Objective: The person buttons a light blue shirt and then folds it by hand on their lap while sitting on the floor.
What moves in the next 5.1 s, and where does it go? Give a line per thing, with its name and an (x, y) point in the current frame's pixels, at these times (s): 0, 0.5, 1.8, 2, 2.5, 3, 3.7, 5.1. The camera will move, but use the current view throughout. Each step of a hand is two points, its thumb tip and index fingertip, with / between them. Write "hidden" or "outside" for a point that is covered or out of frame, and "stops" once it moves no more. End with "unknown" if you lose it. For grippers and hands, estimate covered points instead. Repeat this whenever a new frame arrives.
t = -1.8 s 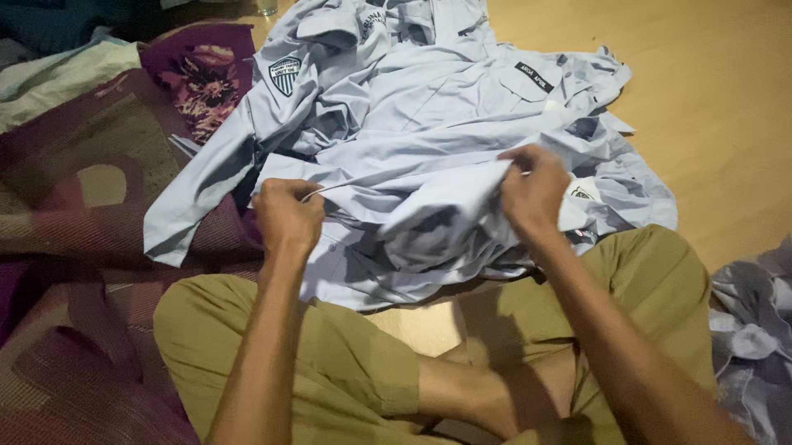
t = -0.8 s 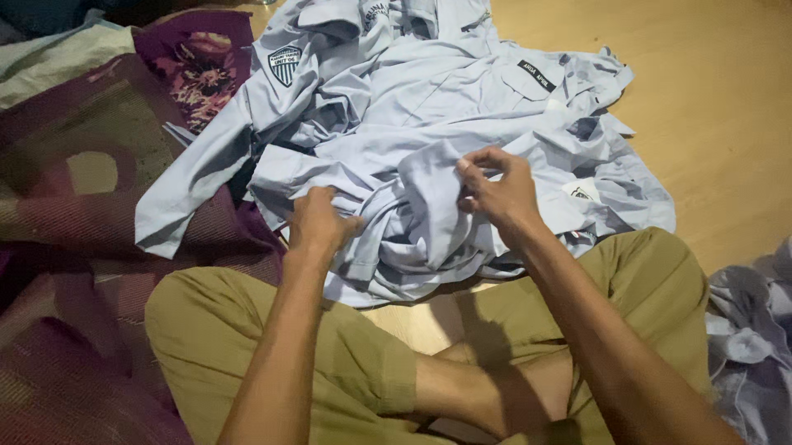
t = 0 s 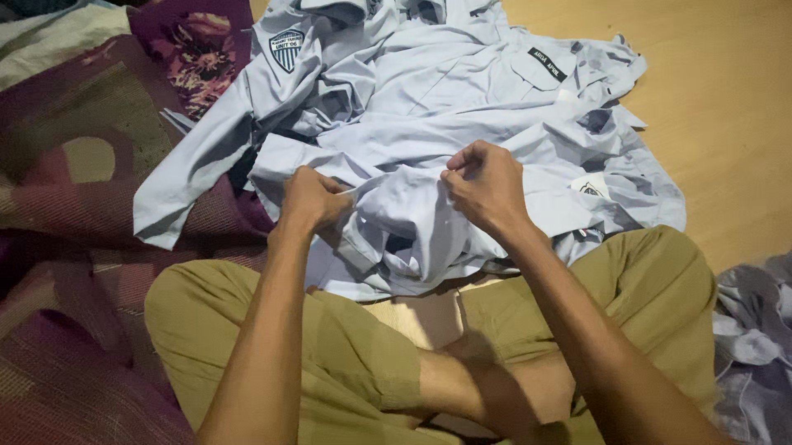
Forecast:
light blue button-up shirt: (476, 183) (474, 182) (480, 192) (473, 190) (479, 184) (475, 185) (474, 190) (433, 135)
left hand: (351, 201)/(351, 194) (345, 190)/(346, 185) (397, 277)/(419, 251) (422, 303)/(434, 290) (428, 214)/(407, 200) (455, 208)/(439, 201) (347, 214)/(360, 205) (418, 228)/(423, 216)
right hand: (444, 178)/(449, 169) (417, 211)/(410, 215) (479, 186)/(480, 212) (441, 222)/(455, 229) (471, 199)/(474, 212) (483, 177)/(476, 188) (585, 174)/(611, 218) (446, 45)/outside

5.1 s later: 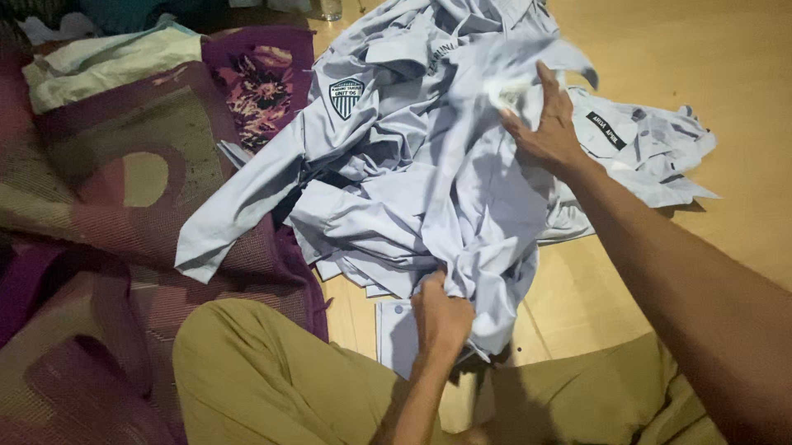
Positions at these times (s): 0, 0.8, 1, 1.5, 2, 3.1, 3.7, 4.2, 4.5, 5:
light blue button-up shirt: (483, 204) (501, 233) (505, 233) (501, 237) (501, 249) (510, 246) (503, 234) (502, 258) (505, 242) (505, 241)
left hand: (454, 298)/(461, 284) (508, 316)/(496, 278) (499, 303)/(491, 283) (479, 288)/(468, 272) (463, 315)/(457, 299) (520, 307)/(500, 277) (492, 291)/(480, 284) (466, 290)/(468, 287) (481, 304)/(483, 265) (517, 317)/(509, 292)
right hand: (507, 116)/(536, 68) (512, 324)/(524, 305) (502, 348)/(534, 304) (544, 344)/(555, 310) (601, 403)/(584, 350) (557, 426)/(569, 427) (499, 331)/(508, 303) (557, 292)/(569, 293) (537, 307)/(534, 295) (511, 296)/(515, 312)

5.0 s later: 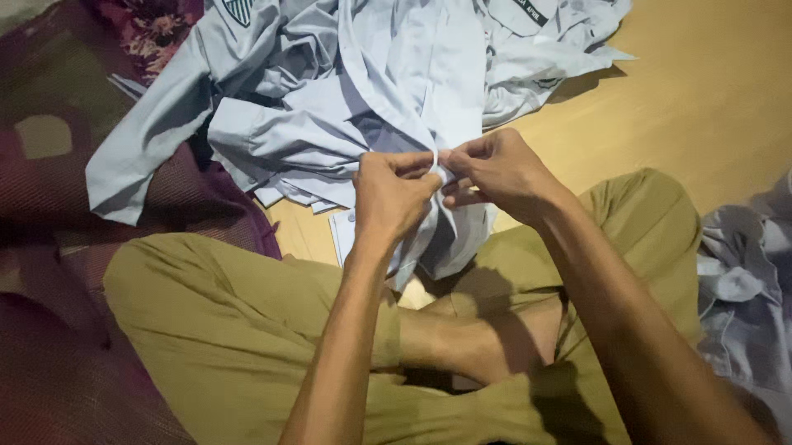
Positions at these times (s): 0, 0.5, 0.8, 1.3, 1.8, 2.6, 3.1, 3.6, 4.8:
light blue button-up shirt: (418, 101) (419, 104) (424, 103) (422, 106) (421, 105) (427, 95) (423, 97) (429, 97) (438, 106)
left hand: (442, 175)/(434, 156) (446, 182)/(439, 182) (451, 170)/(440, 164) (447, 164)/(443, 163) (428, 157)/(423, 153) (424, 152)/(433, 153) (431, 159)/(429, 159) (426, 107)/(411, 132) (454, 192)/(441, 181)
right hand: (433, 156)/(442, 175) (442, 156)/(447, 157) (443, 149)/(447, 150) (450, 155)/(455, 160) (466, 147)/(468, 156) (444, 140)/(453, 153) (438, 133)/(446, 158) (451, 146)/(465, 178) (462, 162)/(466, 174)

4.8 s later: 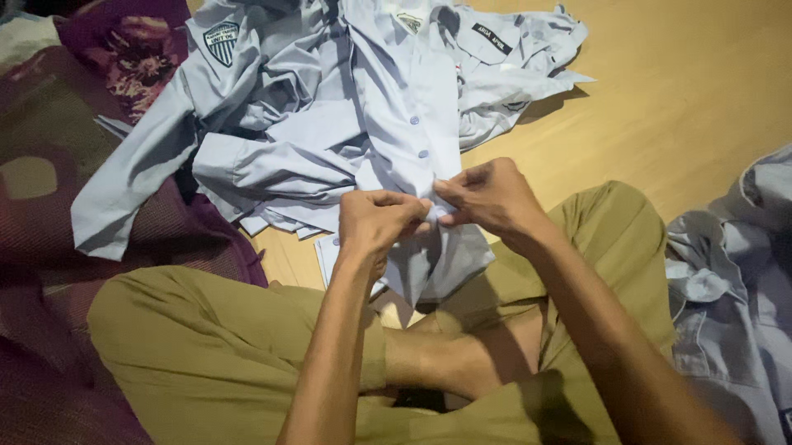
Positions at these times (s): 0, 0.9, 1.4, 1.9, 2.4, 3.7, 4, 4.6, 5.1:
left hand: (428, 213)/(417, 203) (423, 200)/(424, 198) (423, 199)/(428, 199) (420, 203)/(424, 204) (424, 204)/(425, 204) (415, 208)/(422, 207) (417, 208)/(426, 209) (417, 204)/(424, 208) (416, 201)/(420, 206)
right hand: (435, 184)/(441, 195) (438, 195)/(441, 193) (434, 196)/(437, 204) (431, 199)/(438, 205) (435, 201)/(435, 207) (436, 206)/(432, 204) (432, 207)/(437, 212) (428, 206)/(438, 218) (430, 201)/(431, 210)

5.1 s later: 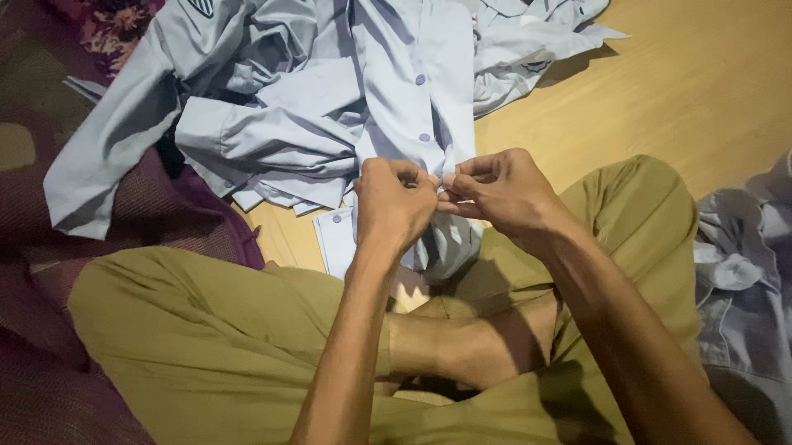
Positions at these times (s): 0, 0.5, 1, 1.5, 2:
right hand: (440, 179)/(440, 189) (433, 170)/(433, 177) (443, 185)/(439, 181) (428, 186)/(436, 184) (428, 191)/(431, 183)

